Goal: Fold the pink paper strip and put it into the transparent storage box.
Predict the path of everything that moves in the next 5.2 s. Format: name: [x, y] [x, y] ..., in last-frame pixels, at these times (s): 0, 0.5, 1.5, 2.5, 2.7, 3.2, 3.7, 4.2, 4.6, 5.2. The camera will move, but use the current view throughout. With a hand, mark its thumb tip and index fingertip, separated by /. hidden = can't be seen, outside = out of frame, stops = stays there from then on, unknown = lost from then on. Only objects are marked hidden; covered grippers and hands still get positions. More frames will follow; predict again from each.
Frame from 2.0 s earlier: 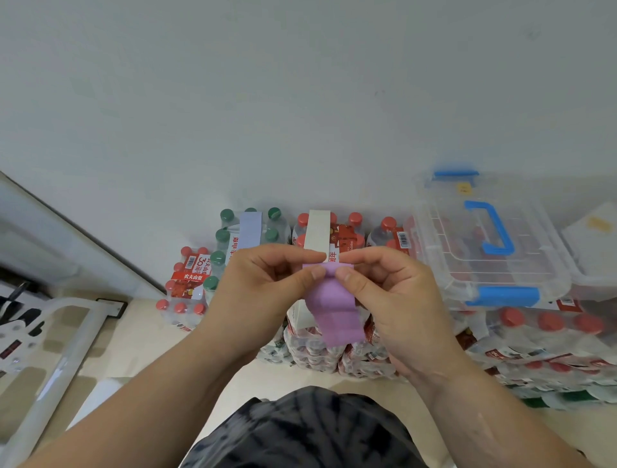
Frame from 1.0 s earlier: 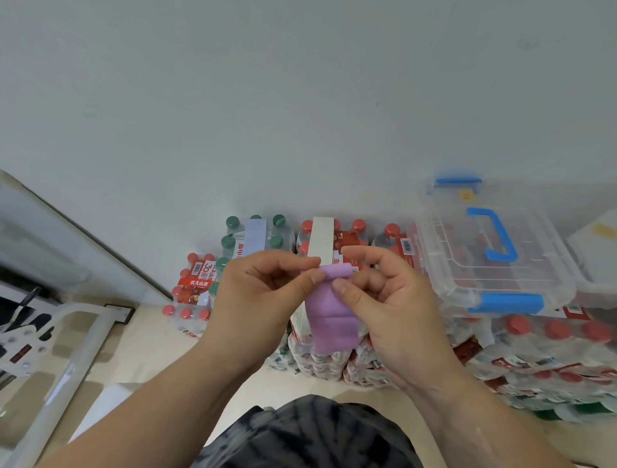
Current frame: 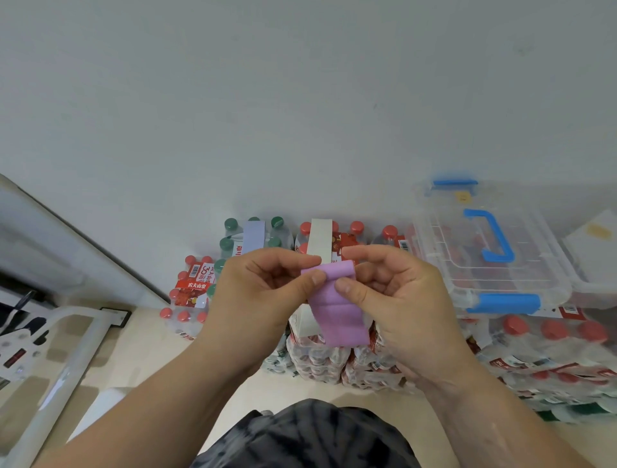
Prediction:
pink paper strip: [335, 304] [343, 306] [335, 306] [364, 303] [360, 301] [360, 298] [358, 294] [351, 290] [346, 289] [342, 278]
left hand: [320, 275]/[320, 261] [327, 283]/[330, 268] [327, 279]/[327, 265] [341, 278]/[344, 263] [339, 286]/[343, 272] [350, 293]/[338, 271] [343, 293]/[339, 274] [335, 286]/[335, 266] [334, 277]/[333, 267] [338, 282]/[334, 268]
right hand: [336, 283]/[343, 253] [352, 277]/[352, 251] [352, 278]/[351, 246] [366, 274]/[362, 256] [364, 272]/[360, 252] [364, 266]/[362, 250] [360, 261]/[360, 253] [362, 263]/[361, 259] [356, 275]/[359, 261] [359, 269]/[358, 257]

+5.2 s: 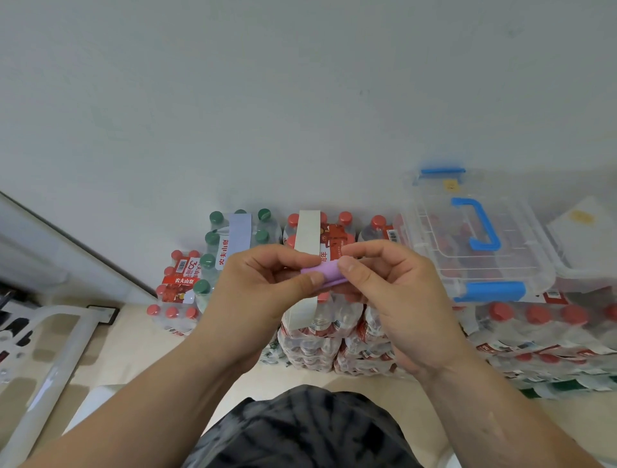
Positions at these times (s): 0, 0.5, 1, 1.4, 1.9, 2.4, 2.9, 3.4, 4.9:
pink paper strip: [328, 273] [341, 260] [338, 233] [378, 226] [448, 218] [467, 243] [469, 231] [470, 236] [361, 180]
transparent lid with blue handle: [473, 233] [473, 233] [473, 233] [473, 233] [473, 233] [473, 233] [473, 233] [473, 233] [406, 273]
transparent storage box with blue latches: [469, 244] [469, 244] [469, 244] [469, 244] [469, 244] [469, 244] [461, 243] [464, 241] [406, 281]
left hand: [322, 278]/[319, 262] [336, 280]/[347, 256] [347, 243]/[351, 239] [383, 239]/[394, 227] [450, 229]/[461, 218] [465, 245]/[491, 236] [451, 243]/[480, 249] [482, 268]/[489, 248] [371, 196]/[376, 180]
right hand: [344, 263]/[343, 251] [346, 262]/[355, 235] [341, 235]/[340, 225] [386, 228]/[392, 219] [489, 235]/[494, 225] [492, 308]/[493, 289] [487, 302]/[494, 286] [489, 298]/[500, 285] [405, 265]/[393, 221]

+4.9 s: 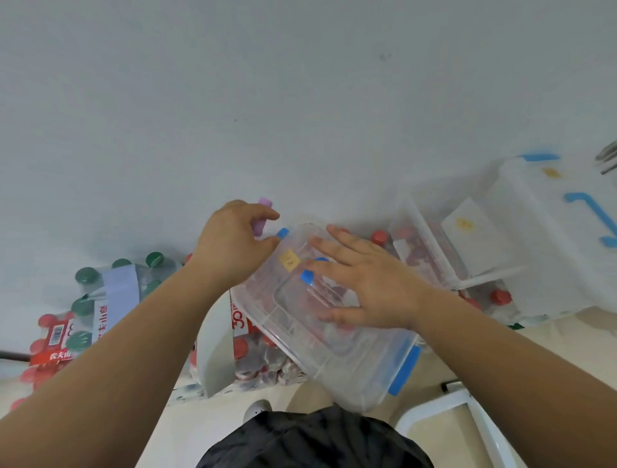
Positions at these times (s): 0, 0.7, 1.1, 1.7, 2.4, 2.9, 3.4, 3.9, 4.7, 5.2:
pink paper strip: [260, 218] [201, 253] [198, 246] [212, 228] [194, 255] [132, 223] outside outside [18, 281] [241, 233]
transparent lid with blue handle: [326, 309] [298, 261] [304, 261] [308, 254] [302, 246] [275, 229] [127, 293] [116, 318] [123, 330] [105, 327]
transparent storage box with blue latches: [326, 320] [298, 272] [303, 270] stops
left hand: [275, 235]/[277, 215] [221, 275]/[219, 244] [232, 268]/[218, 238] [242, 249]/[232, 226] [209, 263]/[216, 244] [184, 247]/[146, 200] outside [5, 357]/outside [41, 294]/[50, 272] [236, 242]/[236, 250]
right hand: [320, 312]/[303, 260] [295, 258]/[297, 223] [299, 238]/[301, 225] [312, 226]/[318, 238] [301, 224]/[327, 233] [281, 215]/[294, 217] [118, 271]/[121, 277] [81, 299]/[89, 308] [111, 303]/[127, 289] [243, 227]/[243, 236]

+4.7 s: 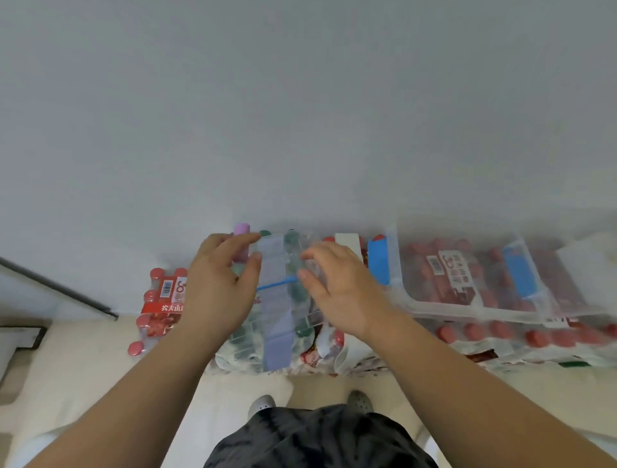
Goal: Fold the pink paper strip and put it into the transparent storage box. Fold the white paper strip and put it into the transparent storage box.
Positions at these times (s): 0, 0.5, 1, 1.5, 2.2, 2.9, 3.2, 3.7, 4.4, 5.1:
pink paper strip: [241, 237] [457, 231] [413, 241] [385, 247] [379, 263] [394, 262] stops
transparent lid with blue handle: [275, 297] [258, 291] [258, 291] [258, 291] [258, 291] [258, 291] [258, 291] [266, 296] [256, 256] [482, 264]
left hand: [252, 253]/[259, 234] [448, 237]/[464, 245] [398, 244]/[389, 221] [394, 249]/[380, 226] [400, 248]/[384, 222] [393, 240]/[376, 221] [339, 242]/[325, 232] [227, 291]/[196, 276] [179, 241]/[166, 223] [443, 237]/[413, 213]
right hand: [301, 271]/[302, 261] [456, 225]/[454, 233] [409, 244]/[415, 251] [380, 250]/[386, 261] [382, 267]/[380, 265] [424, 247]/[409, 253] [369, 235]/[355, 235] [284, 282]/[301, 254] [307, 260]/[333, 218] [542, 260]/[546, 242]

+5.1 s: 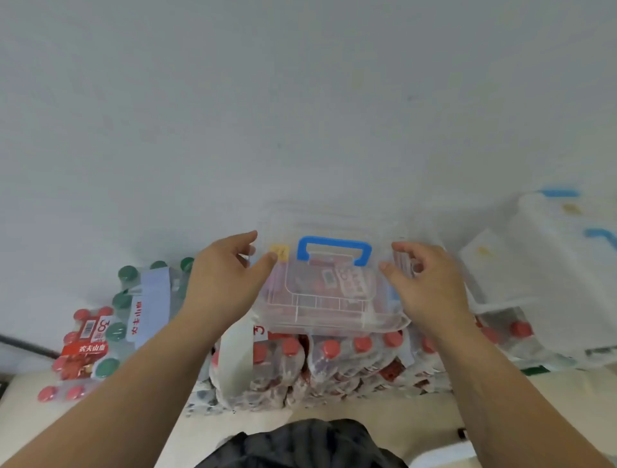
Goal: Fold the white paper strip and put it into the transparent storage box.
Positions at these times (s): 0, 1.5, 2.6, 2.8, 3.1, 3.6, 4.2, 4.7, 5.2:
pink paper strip: [273, 277] [273, 277] [300, 265] [323, 260] [346, 255] [370, 253] stops
transparent lid with blue handle: [330, 270] [316, 278] [340, 278] [353, 281] [369, 276] [381, 274] [388, 271] stops
transparent storage box with blue latches: [330, 290] [316, 288] [336, 287] [348, 289] [362, 284] [374, 282] [384, 279] stops
white paper strip: [236, 347] [236, 347] [236, 347] [236, 347] [236, 347] [236, 347] [236, 347] [236, 347] [233, 327]
left hand: [271, 247]/[253, 228] [263, 267]/[233, 258] [289, 269]/[274, 240] [301, 270]/[281, 245] [351, 308]/[341, 268] [340, 300]/[340, 249] [217, 295]/[205, 273] [156, 311]/[154, 290] [167, 314]/[171, 294]
right hand: [383, 261]/[392, 242] [378, 265]/[384, 257] [392, 308]/[406, 281] [395, 323]/[404, 306] [388, 323]/[413, 319] [391, 313]/[436, 280] [236, 295]/[245, 251] [222, 288]/[233, 271] [225, 291]/[244, 260]

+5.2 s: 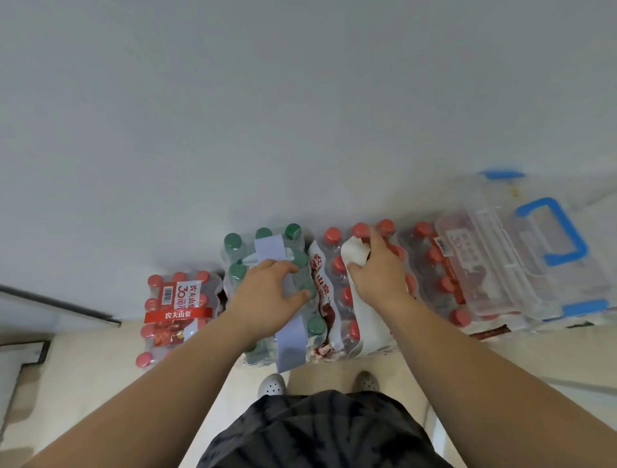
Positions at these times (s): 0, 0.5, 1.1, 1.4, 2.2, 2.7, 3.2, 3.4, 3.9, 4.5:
white paper strip: [364, 299] [366, 298] [502, 373] [557, 409] outside outside outside outside outside outside
left hand: [310, 289]/[297, 267] [348, 278]/[354, 281] [462, 318]/[482, 319] [500, 352]/[522, 355] [563, 370]/[560, 372] [566, 370]/[582, 382] [590, 371]/[596, 379] [579, 378]/[588, 386] [593, 382]/[591, 388] [581, 389]/[600, 369]
right hand: [353, 262]/[366, 229] [356, 313]/[379, 249] [480, 326]/[483, 316] [511, 348]/[512, 343] [571, 373]/[582, 374] [583, 370]/[590, 368] [602, 374]/outside [600, 376]/outside [597, 380]/outside [594, 381]/[604, 379]

